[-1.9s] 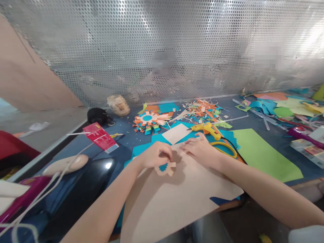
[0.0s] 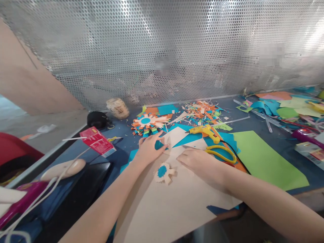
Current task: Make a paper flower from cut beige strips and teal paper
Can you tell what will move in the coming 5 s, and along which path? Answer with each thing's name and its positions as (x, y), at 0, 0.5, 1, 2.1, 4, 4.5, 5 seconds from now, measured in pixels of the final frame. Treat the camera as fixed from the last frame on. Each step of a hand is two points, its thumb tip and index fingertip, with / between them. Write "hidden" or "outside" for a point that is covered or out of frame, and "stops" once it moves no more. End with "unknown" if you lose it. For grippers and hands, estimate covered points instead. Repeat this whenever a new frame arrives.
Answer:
square teal paper sheet: (168, 109) (168, 109) (168, 109) (160, 109) hidden hidden (172, 92)
left hand: (167, 145)/(164, 135) (167, 145)/(164, 136) (167, 144)/(165, 136) (167, 145)/(168, 138) (163, 139)/(165, 131) (160, 139)/(162, 130) (158, 138)/(159, 131)
right hand: (188, 165)/(182, 167) (188, 166)/(183, 168) (183, 155)/(178, 156) (166, 108)/(166, 108) unknown

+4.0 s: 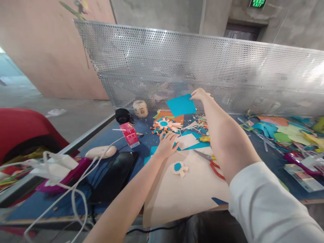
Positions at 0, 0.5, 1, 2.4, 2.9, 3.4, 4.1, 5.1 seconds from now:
square teal paper sheet: hidden hidden (189, 105) (187, 141) (188, 140) (185, 149) (186, 143) (191, 143)

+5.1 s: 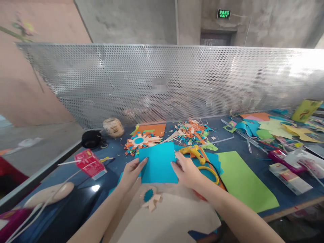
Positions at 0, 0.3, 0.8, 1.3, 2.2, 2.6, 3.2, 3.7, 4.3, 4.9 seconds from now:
square teal paper sheet: (158, 163) (156, 162) (155, 170) (157, 173) (155, 171) (155, 170) (160, 186) stops
teal paper scrap with cutouts: hidden hidden hidden hidden (214, 121) (205, 127) (181, 141) (164, 169) (162, 169) (165, 171)
left hand: (147, 159)/(142, 168) (147, 159)/(142, 166) (146, 158)/(143, 164) (149, 158)/(149, 159) (149, 156)/(150, 159) (150, 155)/(151, 158) (150, 160)/(150, 155) (167, 176)/(167, 174) (166, 170)/(160, 174) (165, 172)/(162, 171)
right hand: (171, 163)/(169, 161) (171, 162)/(168, 161) (164, 173)/(168, 172) (205, 129)/(203, 126) (215, 119)/(217, 117) unknown

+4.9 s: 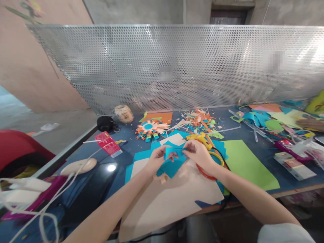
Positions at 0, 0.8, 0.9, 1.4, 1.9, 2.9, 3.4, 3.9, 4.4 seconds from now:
teal paper scrap with cutouts: (175, 153) (176, 152) (177, 153) (177, 154) (178, 154) (180, 162) (177, 149) (175, 148) (174, 151)
left hand: (175, 154)/(172, 153) (164, 145)/(170, 146) (170, 150)/(173, 148) (175, 155)/(175, 155) (175, 154)/(174, 154) (177, 155)/(174, 155) (176, 151)/(173, 153) (172, 152)/(173, 153) (175, 155)/(176, 155)
right hand: (184, 152)/(186, 148) (184, 152)/(184, 147) (183, 154)/(183, 149) (183, 152)/(182, 150) (179, 158)/(182, 156) (181, 154)/(182, 156) (180, 145)/(179, 148) (179, 148)/(178, 151) (178, 153)/(178, 155)

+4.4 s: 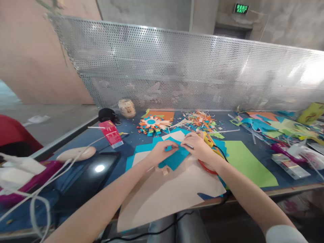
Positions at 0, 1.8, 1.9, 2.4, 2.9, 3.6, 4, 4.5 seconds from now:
teal paper scrap with cutouts: (177, 144) (169, 133) (169, 131) (160, 122) (172, 126) stops
scissors with red and yellow handles: (208, 162) (245, 128) (231, 132) (198, 150) (196, 157) stops
left hand: (178, 148)/(179, 149) (168, 136)/(165, 137) (167, 134)/(164, 135) (162, 128)/(158, 132) (169, 136)/(163, 139) (172, 138)/(165, 143) stops
right hand: (182, 146)/(181, 148) (230, 134)/(237, 131) (217, 135)/(221, 136) (188, 153)/(193, 152) (185, 163)/(191, 161) stops

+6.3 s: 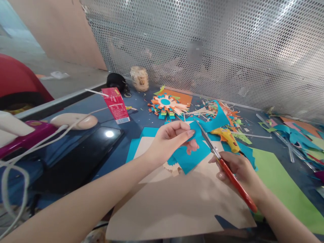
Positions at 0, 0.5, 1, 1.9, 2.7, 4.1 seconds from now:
teal paper scrap with cutouts: (212, 124) (212, 126) (213, 126) (213, 128) (211, 132) (204, 151)
left hand: (198, 131)/(189, 133) (201, 135)/(192, 137) (200, 134)/(190, 136) (198, 133)/(191, 135) (195, 132)/(189, 133) (198, 157)/(198, 157)
right hand: (211, 172)/(218, 172) (213, 172)/(220, 172) (212, 172)/(220, 172) (211, 170)/(222, 174) (211, 169)/(220, 174) (208, 162)/(211, 155)

